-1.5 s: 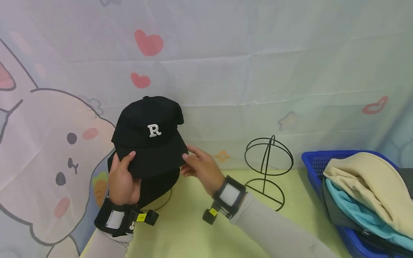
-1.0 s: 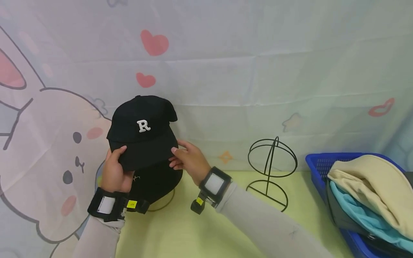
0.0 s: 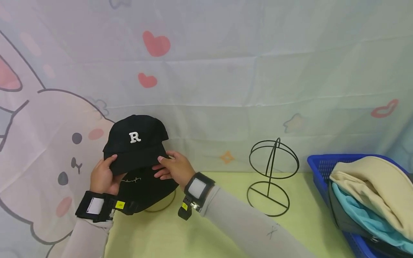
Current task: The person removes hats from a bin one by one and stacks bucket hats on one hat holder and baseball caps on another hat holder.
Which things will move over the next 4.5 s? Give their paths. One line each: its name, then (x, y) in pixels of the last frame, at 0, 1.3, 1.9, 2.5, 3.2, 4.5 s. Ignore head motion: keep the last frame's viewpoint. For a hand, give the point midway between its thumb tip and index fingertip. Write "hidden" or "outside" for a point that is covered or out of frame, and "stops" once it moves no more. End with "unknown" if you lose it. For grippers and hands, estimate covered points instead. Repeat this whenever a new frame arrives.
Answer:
black baseball cap with white R: (136, 143) (136, 156) (137, 165) (138, 171) (141, 176) (142, 178)
left hand: (129, 150) (129, 163) (130, 171) (132, 177) (134, 180) (133, 194)
right hand: (171, 152) (165, 162) (166, 168) (168, 173) (172, 179) (177, 183)

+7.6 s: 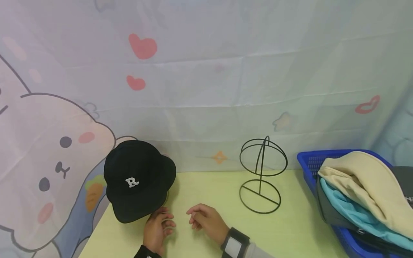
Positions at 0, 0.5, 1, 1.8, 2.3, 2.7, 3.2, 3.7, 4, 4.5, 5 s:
left hand: (177, 205) (183, 205) (187, 205) (192, 208) stops
right hand: (196, 207) (203, 211) (211, 213) (237, 209) (254, 205) (270, 202) (288, 198) (309, 197) (320, 197) (347, 199) (370, 198)

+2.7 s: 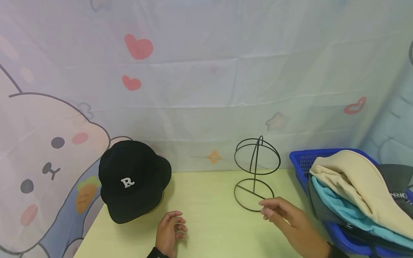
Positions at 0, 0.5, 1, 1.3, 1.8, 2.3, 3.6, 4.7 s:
right hand: (264, 200) (281, 196) (301, 194) (312, 194) (337, 195) (357, 194) unknown

